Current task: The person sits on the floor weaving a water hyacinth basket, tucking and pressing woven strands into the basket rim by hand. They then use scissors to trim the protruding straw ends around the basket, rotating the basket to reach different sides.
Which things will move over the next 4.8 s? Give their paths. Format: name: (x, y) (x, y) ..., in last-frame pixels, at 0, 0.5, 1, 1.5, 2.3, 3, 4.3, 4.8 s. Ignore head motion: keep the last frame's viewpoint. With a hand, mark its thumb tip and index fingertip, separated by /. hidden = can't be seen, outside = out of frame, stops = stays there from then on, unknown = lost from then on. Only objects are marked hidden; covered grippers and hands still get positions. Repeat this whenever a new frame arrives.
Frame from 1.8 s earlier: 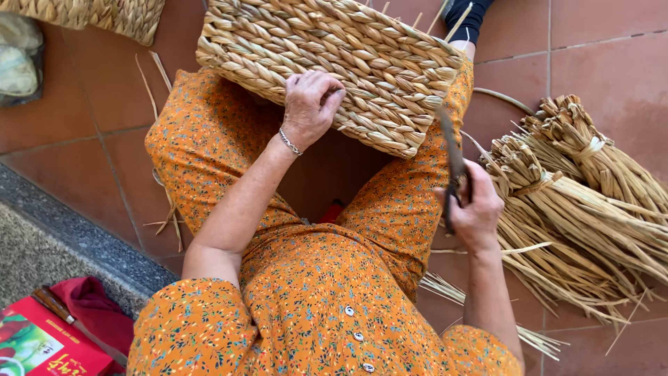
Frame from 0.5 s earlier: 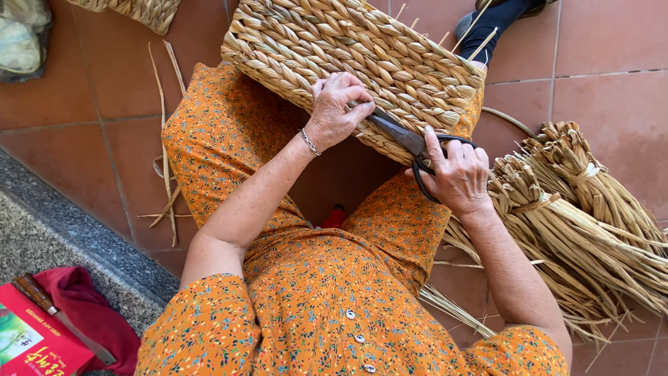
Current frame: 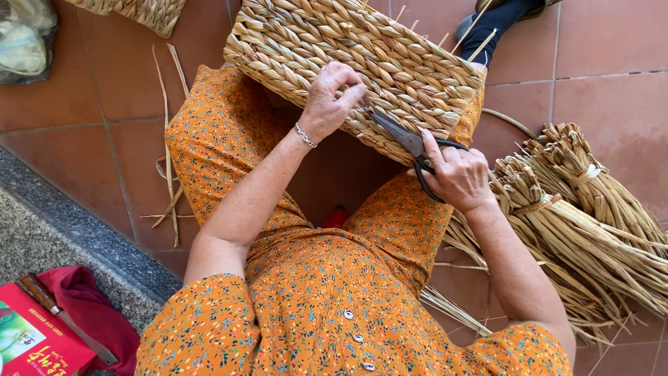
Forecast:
large black-handled scissors: (414, 145) (429, 167) (410, 146) (433, 151) (404, 160) (398, 155) (435, 90) (403, 70)
left hand: (363, 86)/(359, 91) (362, 137)/(356, 124) (373, 112)/(366, 111) (349, 130)/(348, 132) (357, 137)/(356, 136) (358, 138)/(355, 137) (371, 31)/(369, 26) (361, 25)/(357, 29)
right hand: (410, 170)/(427, 129) (425, 195)/(442, 157) (412, 170)/(422, 134) (431, 177)/(448, 144) (414, 181)/(412, 150) (402, 175)/(405, 141) (434, 121)/(450, 80) (413, 100)/(416, 54)

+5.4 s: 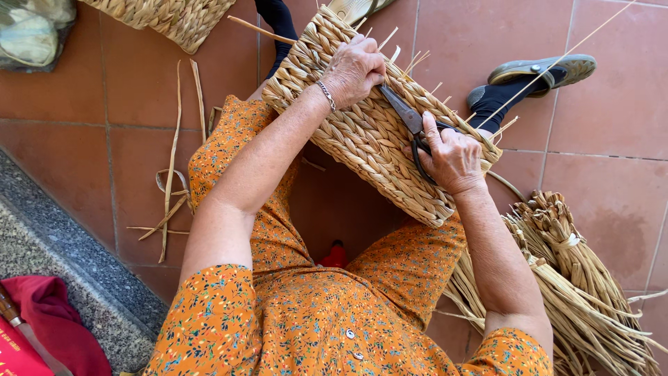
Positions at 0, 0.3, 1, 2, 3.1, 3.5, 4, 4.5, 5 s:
woven water hyacinth basket: (378, 118) (379, 118) (387, 119) (385, 116) (392, 115) stops
large black-handled scissors: (412, 121) (410, 117) (406, 111) (369, 87) (370, 112) (373, 115) (424, 124) (457, 153) (393, 136)
left hand: (386, 74)/(381, 76) (389, 77)/(384, 81) (319, 56)/(330, 54) (324, 17)/(323, 20) (327, 73)/(326, 72) (330, 74)/(329, 73) (256, 52)/(261, 47) (320, 78)/(316, 80) (322, 74)/(320, 75)
right hand: (417, 149)/(427, 110) (410, 144)/(423, 106) (409, 142)/(421, 104) (379, 116)/(378, 75) (376, 140)/(383, 104) (387, 144)/(386, 104) (411, 147)/(431, 109) (438, 174)/(464, 146) (395, 164)/(407, 126)

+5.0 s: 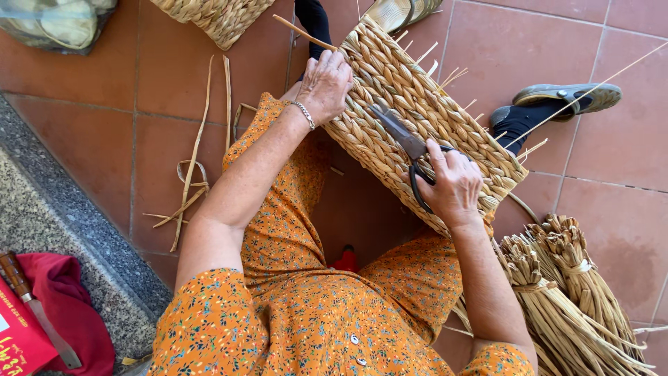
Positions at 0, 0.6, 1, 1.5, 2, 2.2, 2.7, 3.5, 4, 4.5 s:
woven water hyacinth basket: (413, 129) (414, 128) (414, 128) (415, 128) (414, 127) (407, 127) (413, 128) (394, 131) (394, 123) (396, 108)
large black-handled scissors: (414, 147) (390, 119) (397, 125) (389, 120) (405, 144) (485, 185) (513, 199) (490, 213) (476, 195) (483, 198)
left hand: (349, 81)/(347, 81) (353, 67)/(350, 67) (350, 83)/(346, 79) (347, 87)/(350, 80) (333, 55)/(328, 58) (302, 51)/(292, 59) (329, 102)/(321, 84) (318, 103)/(308, 99) (304, 66)/(290, 51) (316, 51)/(309, 30)
right hand: (413, 175)/(430, 139) (391, 147)/(403, 109) (396, 155)/(412, 116) (384, 146)/(400, 107) (406, 168)/(418, 135) (474, 176)/(490, 161) (494, 204)/(512, 195) (480, 209)/(494, 206) (460, 184)/(480, 188) (470, 193)/(481, 191)

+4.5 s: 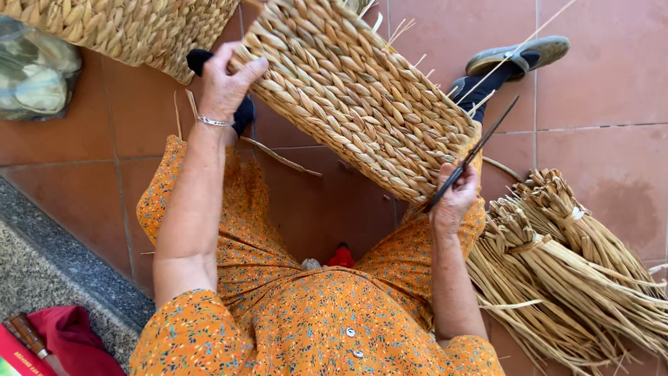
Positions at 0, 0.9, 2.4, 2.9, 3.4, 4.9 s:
woven water hyacinth basket: (357, 99) (340, 90) (335, 132) (322, 135) stops
large black-handled scissors: (462, 167) (470, 207) (468, 207) (449, 193) (442, 183) (437, 185)
left hand: (265, 63)/(256, 46) (348, 180)/(335, 145) (422, 164)/(428, 156) (406, 172)/(404, 168) (420, 164)/(454, 152) (402, 171)/(409, 167)
right hand: (448, 164)/(460, 160) (452, 220)/(463, 199) (436, 215)/(461, 198) (414, 199)/(445, 180) (411, 194)/(437, 174) (406, 196)/(431, 176)

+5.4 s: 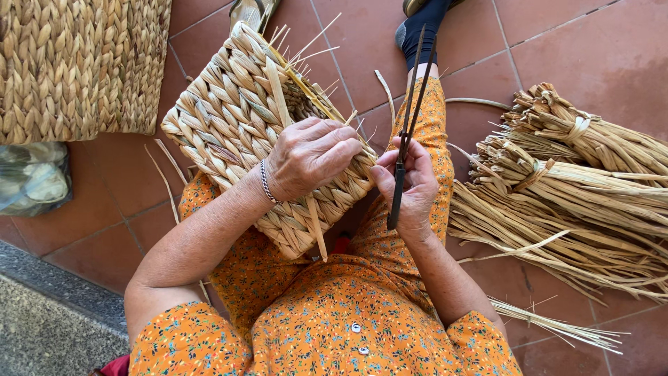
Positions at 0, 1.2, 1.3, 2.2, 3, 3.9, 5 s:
woven water hyacinth basket: (265, 141) (266, 143) (266, 143) (267, 142) (268, 144) (281, 142) (309, 130)
large black-handled scissors: (404, 148) (422, 117) (408, 115) (376, 114) (428, 114) (485, 110) (434, 115)
left hand: (349, 154)/(352, 144) (346, 153)/(343, 150) (346, 154)/(343, 150) (345, 148)/(361, 137) (354, 148)/(359, 145) (283, 134)/(310, 117) (271, 109)/(231, 69)
right hand: (376, 169)/(397, 139) (391, 147)/(405, 121) (383, 144)/(395, 114) (363, 149)/(365, 119) (399, 151)/(409, 124) (455, 133)/(482, 97) (456, 126)/(427, 114)

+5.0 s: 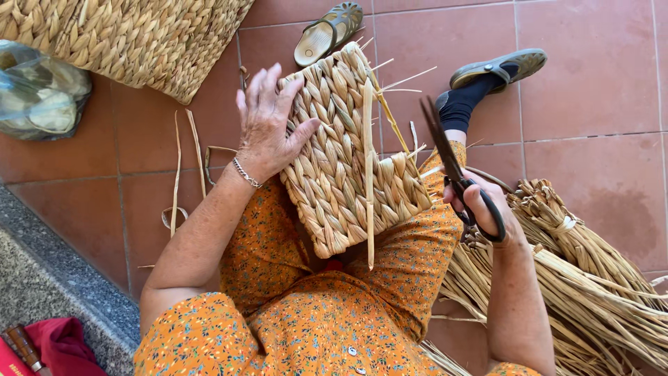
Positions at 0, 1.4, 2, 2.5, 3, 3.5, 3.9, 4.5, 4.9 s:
woven water hyacinth basket: (344, 151) (343, 160) (343, 161) (333, 157) (328, 155) (328, 155) (331, 155) (349, 145) (361, 143)
large black-handled scissors: (455, 175) (404, 115) (446, 128) (446, 200) (426, 189) (420, 175) (427, 182) (493, 200) (475, 191)
left hand: (318, 122)/(299, 76) (311, 140)/(295, 92) (310, 139)/(294, 92) (304, 134)/(289, 87) (299, 132)/(284, 86) (297, 131)/(281, 86) (300, 131)/(284, 86) (281, 111)/(270, 81) (306, 105)/(306, 72)
right hand: (475, 191)/(446, 174) (397, 149)/(407, 101) (429, 155)/(447, 120) (436, 218)/(446, 186) (418, 217)/(431, 172) (414, 206)/(421, 159) (420, 205)/(429, 177) (472, 212)/(484, 189) (454, 220)/(486, 176)

